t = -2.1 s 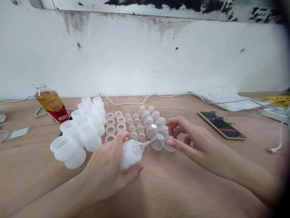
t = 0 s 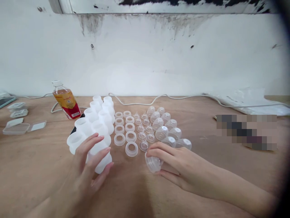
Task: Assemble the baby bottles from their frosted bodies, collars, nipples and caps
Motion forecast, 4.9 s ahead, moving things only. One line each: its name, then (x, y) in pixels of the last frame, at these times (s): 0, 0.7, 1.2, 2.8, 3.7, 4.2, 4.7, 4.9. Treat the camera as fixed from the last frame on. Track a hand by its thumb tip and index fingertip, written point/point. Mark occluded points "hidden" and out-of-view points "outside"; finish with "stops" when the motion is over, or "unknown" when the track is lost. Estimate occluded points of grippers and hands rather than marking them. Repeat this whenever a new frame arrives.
frosted bottle body: (101, 155) (100, 147) (100, 147) (99, 149) stops
translucent screw collar: (153, 162) (150, 166) (150, 165) (121, 147) (119, 151) stops
clear silicone nipple: (155, 162) (154, 165) (154, 164) (153, 146) (155, 148) stops
left hand: (105, 159)/(109, 150) (110, 152)/(110, 147) (110, 154)/(110, 149) (121, 153)/(129, 145) unknown
right hand: (161, 168)/(148, 159) (156, 175)/(149, 161) (152, 169)/(153, 162) (150, 149)/(152, 145) unknown

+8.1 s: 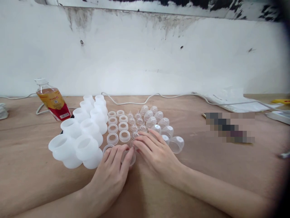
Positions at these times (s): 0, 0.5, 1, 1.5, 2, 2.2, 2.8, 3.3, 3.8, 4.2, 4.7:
translucent screw collar: (129, 157) (132, 151) (132, 146) (133, 146) (136, 150) (136, 147) (134, 146) (133, 146) (132, 143) (134, 150) (135, 152)
clear silicone nipple: (135, 144) (145, 135) (143, 133) (133, 143) (136, 149) (136, 146) (135, 149) (134, 149) (133, 147) stops
left hand: (124, 162)/(133, 152) (135, 158)/(132, 142) (135, 153)/(132, 138) (136, 154)/(133, 138) (136, 157)/(135, 140) (136, 156)/(135, 138) (133, 146)/(132, 147) (132, 143)/(132, 146) (131, 143)/(129, 143) (132, 150)/(127, 149) (132, 152)/(128, 151)
right hand: (141, 149)/(134, 146) (145, 138)/(140, 131) (144, 137)/(138, 131) (145, 146)/(131, 140) (140, 143)/(135, 134) (137, 146)/(132, 139) (137, 145)/(134, 145) (134, 143)/(133, 144) (136, 144)/(132, 142) (141, 151)/(135, 145) (142, 153)/(136, 147)

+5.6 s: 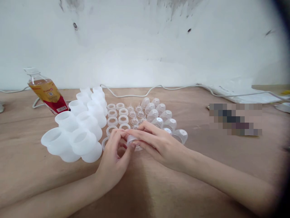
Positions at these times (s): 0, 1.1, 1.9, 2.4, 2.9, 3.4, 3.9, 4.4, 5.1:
translucent screw collar: (133, 140) (136, 144) (136, 145) (134, 145) (137, 146) (136, 136) (135, 135) (138, 146) (148, 132)
clear silicone nipple: (135, 144) (136, 144) (135, 138) (134, 139) (137, 138) (136, 128) (135, 139) (137, 142) (150, 121)
left hand: (135, 143)/(133, 141) (138, 146)/(132, 147) (131, 147)/(130, 144) (126, 147)/(130, 144) (129, 147)/(135, 143) (134, 138)/(133, 137) (131, 137)/(131, 138) (132, 145)/(133, 145) (82, 158)/(83, 138)
right hand: (139, 141)/(127, 133) (142, 143)/(131, 140) (143, 147)/(135, 140) (142, 144)/(139, 141) (144, 143)/(143, 143) (138, 138)/(141, 137) (138, 138)/(145, 143) (133, 145)/(132, 140) (152, 125)/(145, 129)

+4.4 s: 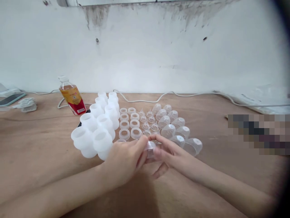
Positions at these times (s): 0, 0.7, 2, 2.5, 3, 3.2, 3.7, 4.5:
frosted bottle body: (103, 145) (105, 148) (138, 126) (138, 130) (141, 133) (141, 137) (138, 135) (139, 134)
translucent screw collar: (151, 150) (162, 137) (172, 115) (167, 119) (164, 119) (162, 123) (161, 125) (165, 128)
clear silicone nipple: (151, 145) (164, 127) (173, 114) (168, 117) (170, 115) (170, 119) (168, 122) (175, 125)
left hand: (145, 148)/(147, 148) (103, 153)/(106, 136) (147, 132)/(139, 120) (148, 136)/(141, 126) (151, 140)/(147, 129) (152, 137)/(150, 132) (146, 141)/(145, 127) (149, 140)/(144, 125)
right hand: (148, 148)/(145, 143) (166, 130)/(159, 134) (179, 106)/(167, 111) (173, 110)/(162, 115) (171, 116)/(166, 116) (168, 124)/(166, 118) (161, 131)/(155, 118) (161, 136)/(157, 118)

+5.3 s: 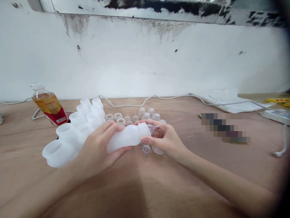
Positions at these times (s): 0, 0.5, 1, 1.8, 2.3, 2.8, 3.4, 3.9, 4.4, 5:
frosted bottle body: (122, 139) (121, 141) (120, 144) (121, 146) (117, 136) (113, 138) (116, 141) (120, 142) stops
clear dome cap: (158, 150) (158, 150) (158, 150) (158, 150) (174, 147) (178, 115) (145, 119) (141, 117) (140, 122) (135, 124)
translucent screw collar: (144, 133) (143, 134) (143, 137) (139, 141) (130, 125) (120, 118) (122, 123) (129, 127) stops
clear silicone nipple: (153, 130) (152, 131) (152, 133) (148, 138) (137, 118) (123, 108) (125, 115) (134, 121) (136, 124) (136, 123)
left hand: (129, 144)/(127, 133) (129, 145)/(127, 137) (129, 146)/(128, 142) (134, 157)/(131, 139) (128, 140)/(124, 129) (122, 130)/(120, 124) (122, 132)/(120, 128) (127, 140)/(124, 130) (127, 142)/(124, 132) (128, 142)/(124, 132)
right hand: (141, 140)/(137, 125) (140, 144)/(136, 127) (141, 149)/(134, 129) (138, 155)/(133, 133) (172, 140)/(178, 134) (188, 124)/(184, 123) (151, 119)/(142, 113) (147, 118)/(136, 111) (148, 123)/(135, 113) (140, 125)/(131, 115)

